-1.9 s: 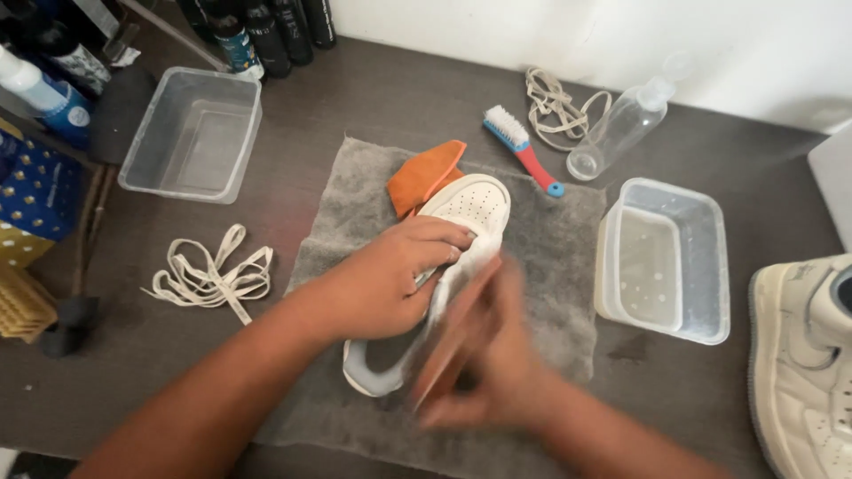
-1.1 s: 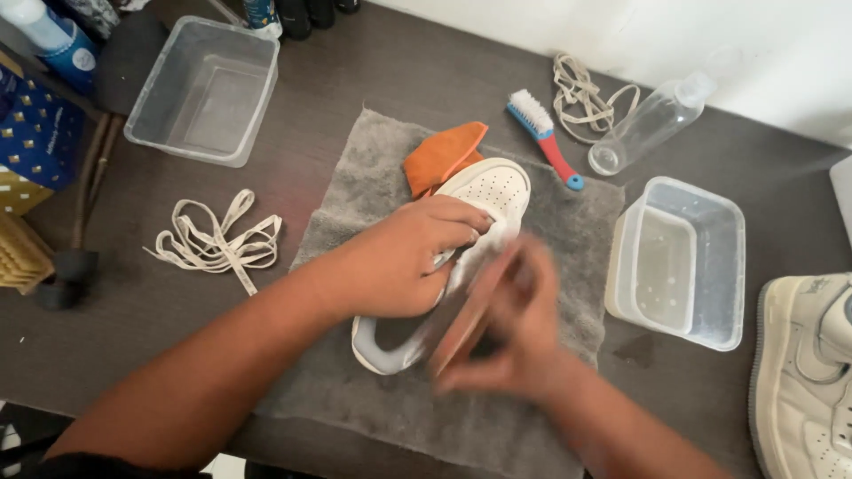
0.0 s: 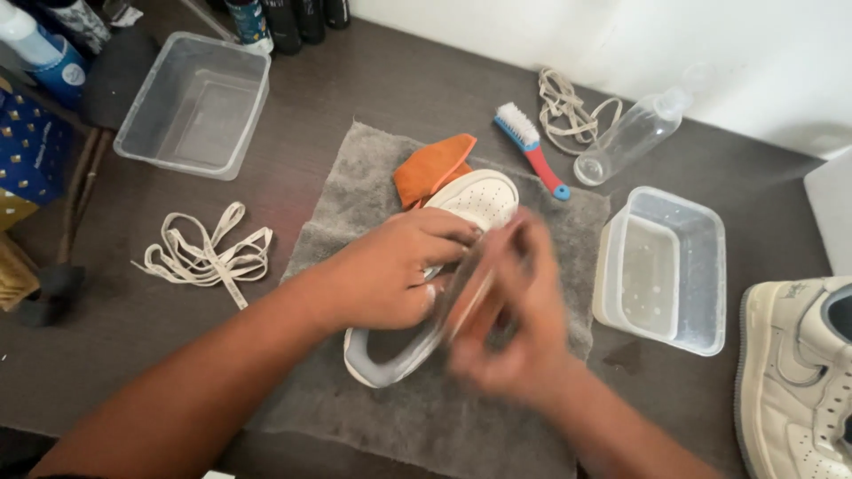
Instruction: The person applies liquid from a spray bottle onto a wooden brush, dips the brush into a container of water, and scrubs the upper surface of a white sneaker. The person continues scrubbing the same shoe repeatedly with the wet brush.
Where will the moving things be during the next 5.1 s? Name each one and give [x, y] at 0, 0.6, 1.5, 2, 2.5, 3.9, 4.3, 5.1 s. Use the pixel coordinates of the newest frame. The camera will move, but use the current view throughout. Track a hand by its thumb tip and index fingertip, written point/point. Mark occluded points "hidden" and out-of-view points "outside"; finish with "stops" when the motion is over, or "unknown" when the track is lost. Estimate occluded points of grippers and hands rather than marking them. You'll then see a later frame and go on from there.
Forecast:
wooden shoe brush: [477, 282] [494, 269] [488, 274] [455, 337] [466, 306] [449, 346] [462, 332] [505, 263]
left hand: [452, 278]/[471, 279] [453, 286]/[462, 281] [441, 286]/[481, 278] [443, 294]/[485, 267] [463, 293]/[494, 288] [428, 283]/[468, 267] [445, 274]/[458, 272] [446, 274]/[465, 265]
right hand: [454, 346]/[489, 236] [472, 329]/[501, 214] [463, 323]/[492, 220] [436, 426]/[434, 300] [436, 391]/[471, 256] [427, 423]/[439, 329] [440, 404]/[455, 313] [463, 322]/[520, 219]

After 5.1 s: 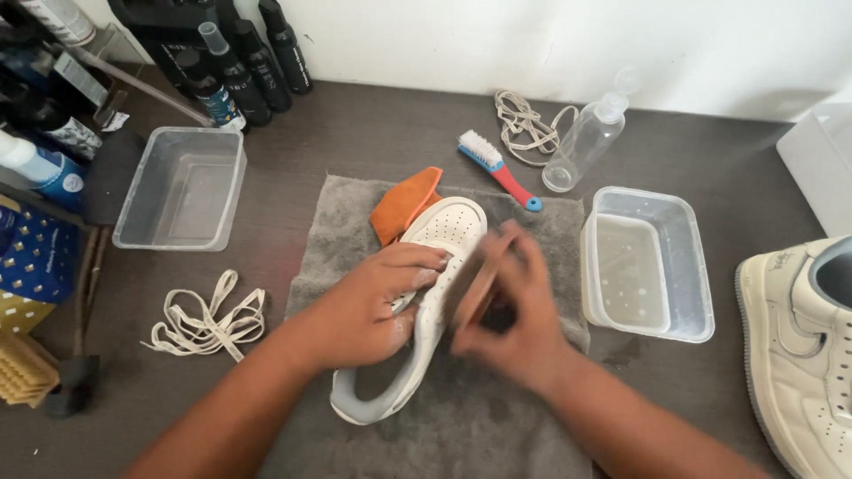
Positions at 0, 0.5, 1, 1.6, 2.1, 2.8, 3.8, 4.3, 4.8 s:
wooden shoe brush: [479, 285] [453, 333] [454, 329] [427, 380] [471, 272] [440, 331] [426, 363] [463, 284] [430, 361]
left hand: [421, 306]/[438, 294] [411, 308]/[436, 291] [413, 306]/[436, 295] [412, 305]/[441, 291] [424, 304]/[443, 305] [438, 318]/[456, 305] [422, 327]/[458, 286] [423, 319]/[469, 296] [435, 329]/[454, 285]
right hand: [449, 348]/[486, 241] [420, 409]/[443, 295] [441, 414]/[451, 298] [424, 466]/[408, 355] [449, 328]/[488, 222] [428, 420]/[437, 281] [420, 456]/[404, 336] [448, 339]/[465, 237] [422, 454]/[407, 341]

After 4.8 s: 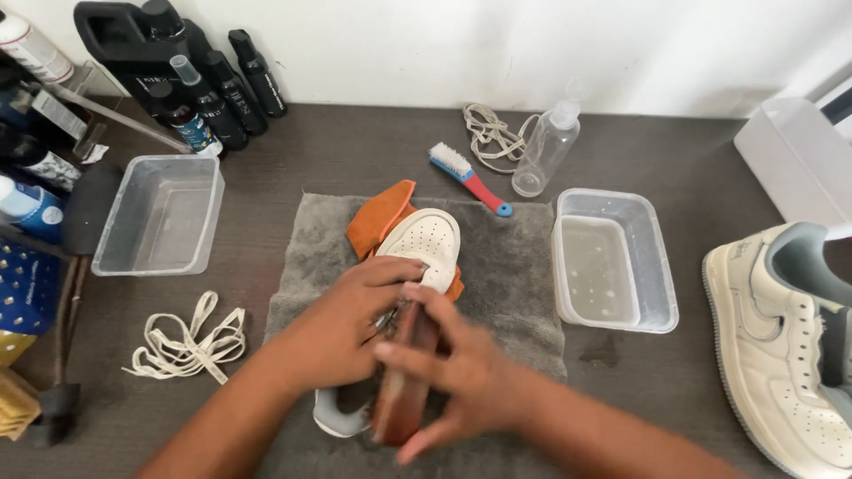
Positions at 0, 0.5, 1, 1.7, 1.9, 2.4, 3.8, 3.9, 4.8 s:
wooden shoe brush: [405, 370] [439, 301] [421, 363] [435, 318] [419, 355] [450, 298] [436, 327] [402, 402] [429, 344]
left hand: [406, 338]/[425, 295] [390, 328]/[431, 300] [383, 320]/[422, 297] [389, 311]/[417, 288] stops
right hand: [401, 463]/[379, 352] [423, 359]/[443, 260] [416, 446]/[405, 349] [413, 387]/[419, 343] [403, 442]/[405, 341] [426, 351]/[453, 273] [410, 384]/[441, 294] [399, 463]/[392, 405] [409, 410]/[421, 324]

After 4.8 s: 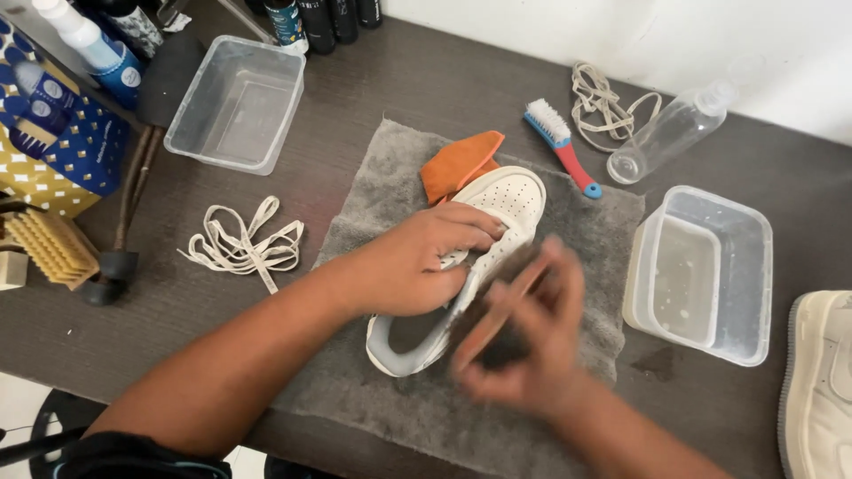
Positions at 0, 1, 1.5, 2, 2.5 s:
wooden shoe brush: [495, 311] [494, 304] [468, 341] [505, 292] [526, 279]
right hand: [458, 370]/[493, 289] [452, 367]/[501, 278] [442, 413]/[458, 335] [461, 355]/[504, 277] [492, 339]/[534, 260]

